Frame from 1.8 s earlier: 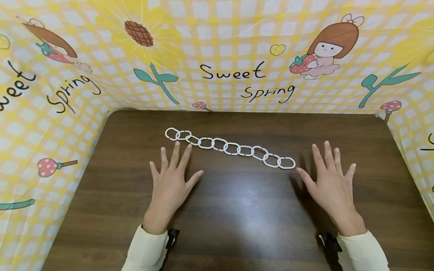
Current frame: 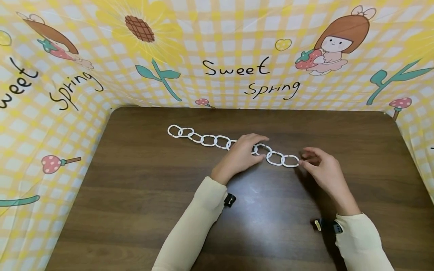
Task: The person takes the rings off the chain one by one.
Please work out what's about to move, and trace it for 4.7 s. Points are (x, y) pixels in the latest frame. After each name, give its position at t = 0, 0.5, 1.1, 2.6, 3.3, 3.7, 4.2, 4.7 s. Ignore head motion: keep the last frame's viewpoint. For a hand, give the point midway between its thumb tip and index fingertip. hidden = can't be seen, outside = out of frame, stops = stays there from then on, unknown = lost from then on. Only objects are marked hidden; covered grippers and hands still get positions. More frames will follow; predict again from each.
left hand: (259, 147) (266, 149) (269, 151) (268, 152) (268, 150) stops

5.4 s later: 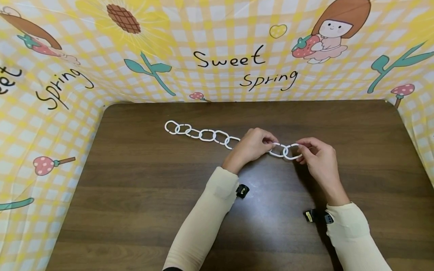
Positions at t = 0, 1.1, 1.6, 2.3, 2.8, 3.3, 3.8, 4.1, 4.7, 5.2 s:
white plastic ring: (293, 151) (288, 151) (284, 151) (284, 153) (289, 152) (306, 141) (321, 127) (323, 119) stops
right hand: (288, 145) (283, 144) (281, 144) (280, 146) (286, 145) (305, 136) (320, 123) (321, 116) (317, 114) (316, 114)

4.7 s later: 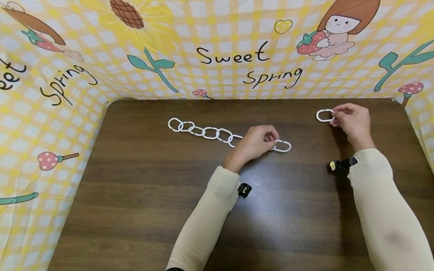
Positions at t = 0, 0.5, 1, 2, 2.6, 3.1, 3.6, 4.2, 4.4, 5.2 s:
left hand: (268, 141) (268, 142) (268, 142) (267, 141) (267, 140) (267, 139) (266, 140) (261, 140) (255, 142) (253, 145)
right hand: (322, 113) (321, 113) (324, 113) (296, 132) (281, 140) stops

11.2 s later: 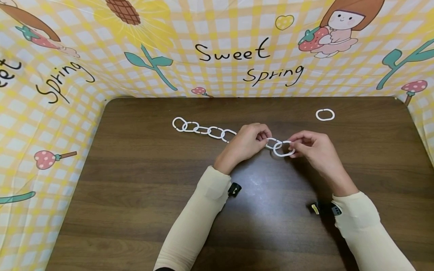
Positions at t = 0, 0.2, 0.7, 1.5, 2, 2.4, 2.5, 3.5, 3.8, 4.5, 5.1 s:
white plastic ring: (284, 148) (291, 145) (316, 137) (332, 131) (338, 128) (342, 122) stops
right hand: (282, 142) (288, 140) (314, 132) (331, 125) (336, 122) (339, 119) (339, 118) (339, 119) (340, 120) (342, 120) (327, 118)

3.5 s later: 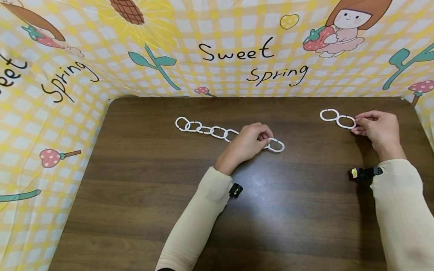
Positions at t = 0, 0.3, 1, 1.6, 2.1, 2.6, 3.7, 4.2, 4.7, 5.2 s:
white plastic ring chain: (231, 135) (231, 136) (231, 136) (231, 136) (230, 136) (230, 135) (229, 135) (229, 135) (228, 135) (220, 132)
left hand: (263, 140) (263, 140) (262, 140) (262, 141) (261, 140) (261, 140) (260, 138) (260, 138) (256, 139) (246, 142)
right hand: (344, 119) (345, 120) (347, 121) (331, 118) (317, 123) (294, 133) (274, 142) (273, 141) stops

